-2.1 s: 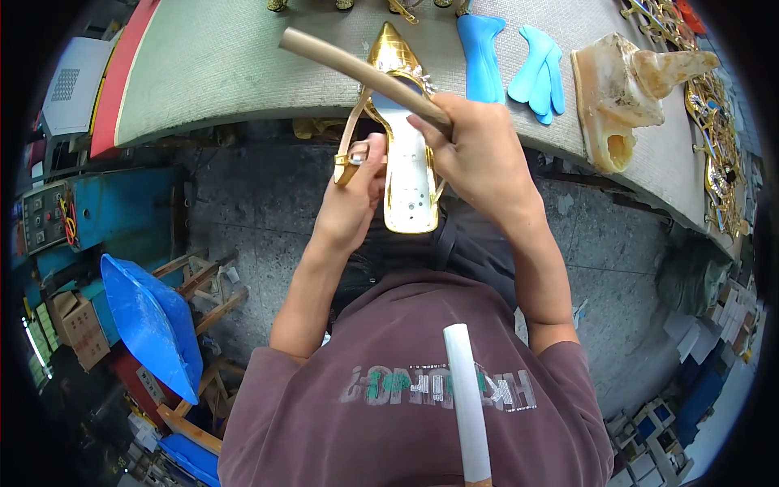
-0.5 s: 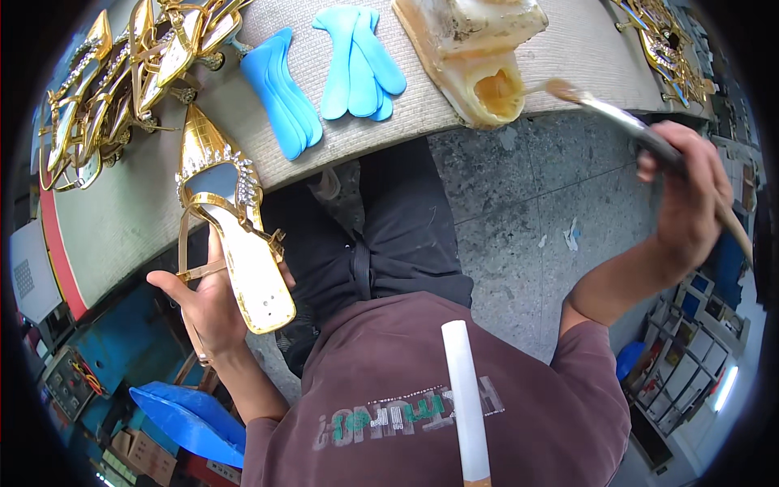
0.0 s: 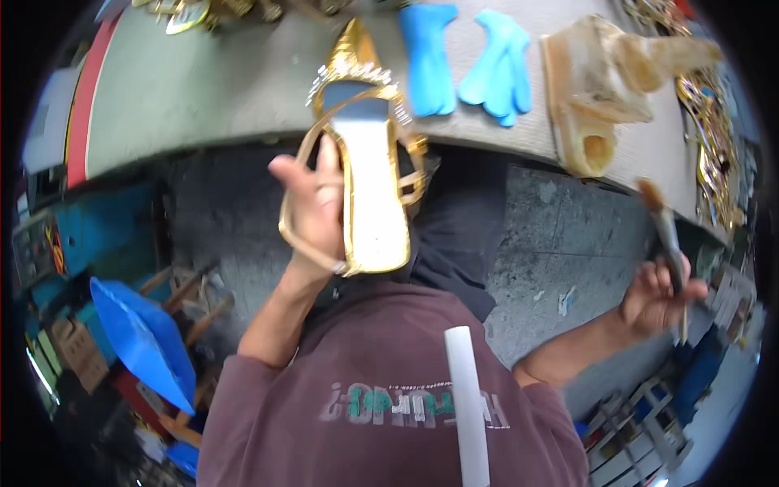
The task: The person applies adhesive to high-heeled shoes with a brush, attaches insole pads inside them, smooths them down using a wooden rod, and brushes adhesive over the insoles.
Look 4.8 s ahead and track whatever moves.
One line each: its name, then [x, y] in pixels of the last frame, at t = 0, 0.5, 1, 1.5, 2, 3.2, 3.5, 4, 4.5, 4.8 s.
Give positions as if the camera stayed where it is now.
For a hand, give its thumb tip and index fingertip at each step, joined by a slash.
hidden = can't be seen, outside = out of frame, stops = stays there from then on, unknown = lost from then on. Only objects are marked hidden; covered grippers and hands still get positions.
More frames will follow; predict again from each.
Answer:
wooden-handled glue brush: [672, 256] [417, 165] [405, 159] [421, 163] [429, 168] [432, 284] [435, 309] [438, 281] [425, 233] [406, 220]
gold high-heeled shoe: [365, 152] [359, 159] [354, 162] [352, 160] [351, 164] [360, 174] [358, 179] [358, 172] [357, 165] [358, 160]
left hand: [262, 163]/[344, 125] [250, 140]/[368, 125] [244, 147]/[361, 119] [246, 147]/[366, 123] [246, 154]/[361, 126] [246, 118]/[360, 104] [251, 142]/[367, 109] [251, 123]/[367, 101] [249, 135]/[359, 111] [277, 137]/[370, 109]
right hand: [699, 289]/[691, 268] [374, 126]/[385, 134] [370, 119]/[375, 124] [385, 125]/[388, 127] [387, 133]/[389, 137] [457, 275]/[449, 274] [458, 305]/[457, 301] [426, 310]/[458, 273] [408, 261]/[404, 226] [380, 234]/[372, 218]

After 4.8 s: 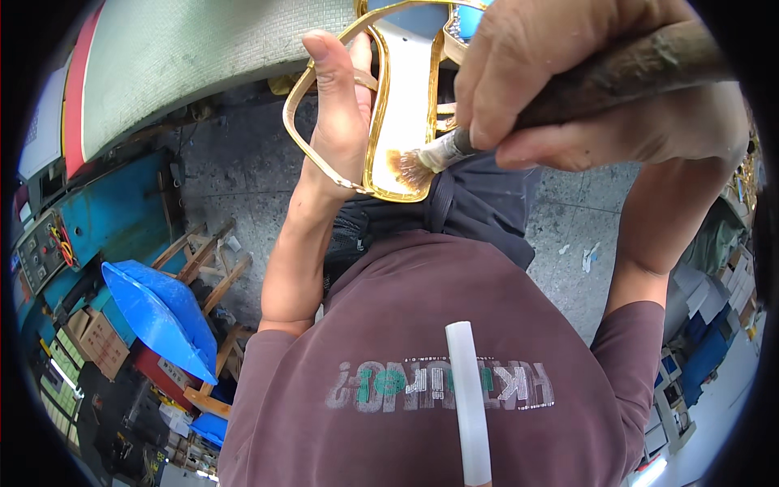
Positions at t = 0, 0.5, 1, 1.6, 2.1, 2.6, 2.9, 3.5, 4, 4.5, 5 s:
wooden-handled glue brush: [566, 95] [512, 233] [488, 158] [515, 229] [752, 255] outside [619, 5] [468, 97] [443, 104] [434, 137] [435, 126]
gold high-heeled shoe: [404, 75] [397, 78] [399, 69] [393, 93] [390, 82] [426, 78] [428, 69] [429, 104] [424, 98] [425, 93] [425, 88]
blue insole pad: hidden hidden hidden hidden outside outside outside [437, 140] [433, 130] [432, 110] [429, 107]
left hand: [309, 34]/[410, 27] [317, 119]/[380, 55] [363, 124]/[373, 50] [264, 115]/[382, 57] [258, 96]/[378, 50] [428, 117]/[443, 79] [391, 81]/[463, 91] [396, 105]/[460, 100] [446, 175]/[454, 110] [445, 187]/[449, 97] [440, 186]/[450, 107]
right hand: [520, 114]/[506, 91] [485, 248]/[514, 225] [441, 99]/[461, 88] [533, 239]/[530, 221] unknown

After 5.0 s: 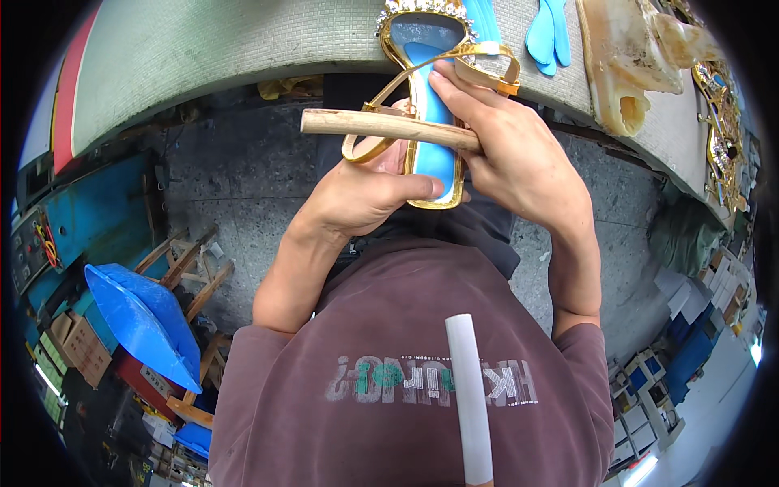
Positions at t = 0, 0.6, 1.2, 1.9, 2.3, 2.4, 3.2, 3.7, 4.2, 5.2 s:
wooden-handled glue brush: [438, 134] [698, 271] [690, 233] [528, 137] [515, 160] [536, 157] [578, 132] [631, 334] [722, 116] [645, 223]
gold high-heeled shoe: [430, 97] [437, 82] [400, 76] [444, 93] [430, 102] [433, 101] [421, 94] [672, 140] [699, 83] hidden
blue insole pad: [432, 116] [435, 116] [386, 128] [441, 130] [427, 130] [429, 128] [416, 117] [668, 200] [709, 97] hidden
left hand: [441, 191]/[451, 116] [389, 99]/[429, 114] [294, 101]/[406, 81] [350, 78]/[451, 64] [344, 91]/[447, 66] [367, 99]/[448, 70] [305, 60]/[443, 71] [652, 331]/[655, 180] [542, 197]/[592, 144] unknown
right hand: [467, 135]/[449, 77] [726, 310]/[695, 243] [696, 212]/[686, 207] [471, 64]/[484, 78] [479, 87]/[491, 98] [494, 76]/[500, 98] [607, 94]/[586, 116] [617, 282]/[674, 244] [700, 108]/[703, 119] [617, 214]/[627, 185]

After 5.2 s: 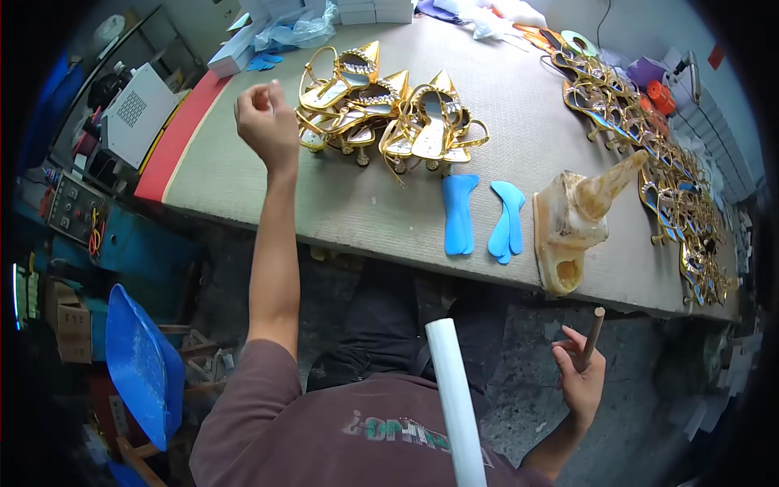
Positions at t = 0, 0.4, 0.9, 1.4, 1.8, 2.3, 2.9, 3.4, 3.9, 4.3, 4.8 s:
wooden-handled glue brush: [587, 351] [548, 325] [552, 322] [383, 286] [398, 237] [422, 322] [648, 342] [662, 315] [641, 332] [455, 299] [454, 274]
gold high-heeled shoe: [432, 119] [439, 120] [397, 142] [385, 269] [382, 269] [411, 280] [399, 266] [388, 263] [420, 265] [415, 271] [409, 273]
left hand: [274, 81]/[268, 85] [448, 140]/[433, 143] [400, 218]/[390, 192] [372, 289]/[382, 284] [360, 272]/[368, 279] [421, 315]/[432, 295] [342, 265]/[397, 269] [326, 254]/[391, 262] [371, 256]/[411, 250] [357, 244]/[424, 250] [340, 247]/[422, 254]
right hand: [560, 351]/[569, 327] [518, 326]/[530, 299] [519, 325]/[529, 301] [385, 270]/[360, 237] [404, 255]/[408, 235] [436, 276]/[445, 258] [674, 338]/[644, 321] [674, 298]/[654, 297] [670, 349]/[657, 342] [445, 262]/[442, 267] [435, 248]/[435, 252]

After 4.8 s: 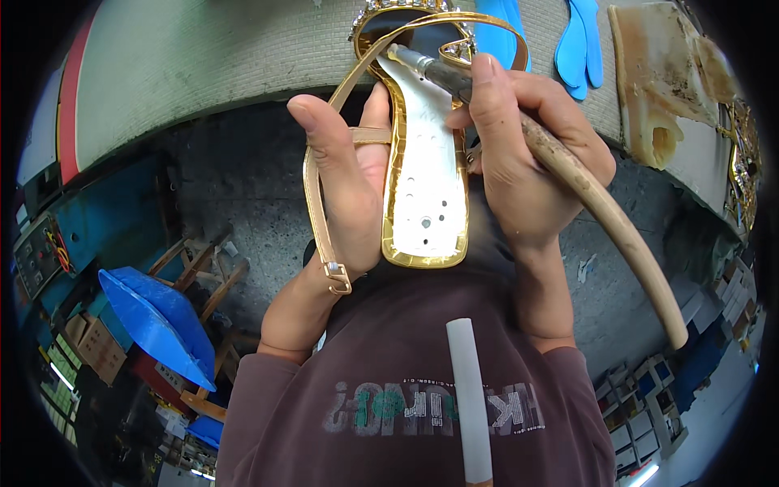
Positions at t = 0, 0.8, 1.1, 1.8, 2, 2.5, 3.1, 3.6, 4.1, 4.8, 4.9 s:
wooden-handled glue brush: [529, 131] [559, 212] [552, 273] [559, 305] [565, 288] [602, 219] [647, 291] [482, 210] [504, 290] [513, 335] [530, 351]
gold high-heeled shoe: [422, 124] [425, 136] [426, 135] [425, 140] [425, 131] [428, 129] [397, 107] [414, 118] [395, 129] stops
left hand: [255, 115]/[440, 77] [270, 128]/[420, 72] [268, 113]/[421, 64] [284, 79]/[437, 60] [279, 100]/[424, 66] [321, 96]/[441, 60] [267, 158]/[388, 69] [334, 191]/[394, 72] [263, 181]/[374, 75] [240, 155]/[374, 69] [237, 149]/[381, 61]
right hand: [481, 70]/[478, 77] [580, 173]/[551, 182] [601, 258]/[565, 255] [583, 314]/[580, 278] [575, 318]/[595, 265] [587, 265]/[586, 205] [643, 416]/[665, 333] [437, 135]/[460, 129] [497, 284]/[509, 271] [515, 349]/[523, 330] [549, 398]/[553, 366]

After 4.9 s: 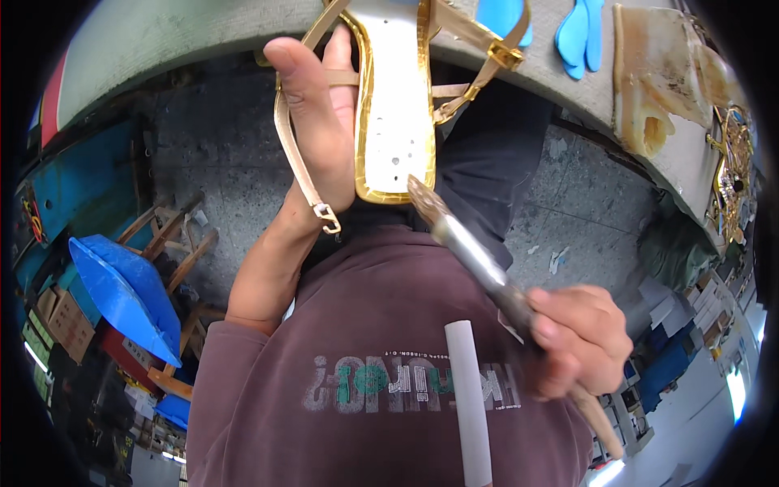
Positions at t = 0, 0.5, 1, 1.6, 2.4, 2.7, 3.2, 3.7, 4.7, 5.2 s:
wooden-handled glue brush: [523, 317] [626, 4] [688, 109] [524, 77] [440, 147] [441, 116] [697, 272] [720, 291] [532, 91] [555, 109]
gold high-heeled shoe: [393, 73] [465, 89] [456, 63] [458, 94] [452, 93] [447, 85] [456, 61] [433, 52] [430, 70] [416, 77]
blue insole pad: [588, 34] [588, 24] [676, 16] [453, 121] [448, 110] [446, 101] [442, 108] [398, 101] [427, 109] [407, 111]
left hand: [233, 60]/[385, 17] [381, 97]/[465, 84] [413, 68]/[487, 93] [425, 91]/[482, 102] [467, 182]/[473, 127] [462, 188]/[469, 124] [459, 140]/[469, 112] [310, 33]/[437, 57] [288, 13]/[441, 36] [287, 6]/[425, 43]
right hand: [545, 368]/[547, 334] outside/[611, 10] [671, 27]/[680, 27] [479, 97]/[499, 87] [471, 148]/[459, 92] [478, 134]/[460, 63] [645, 229]/[613, 179] [735, 289]/[728, 261] [479, 32]/[491, 27] [493, 57]/[509, 48]

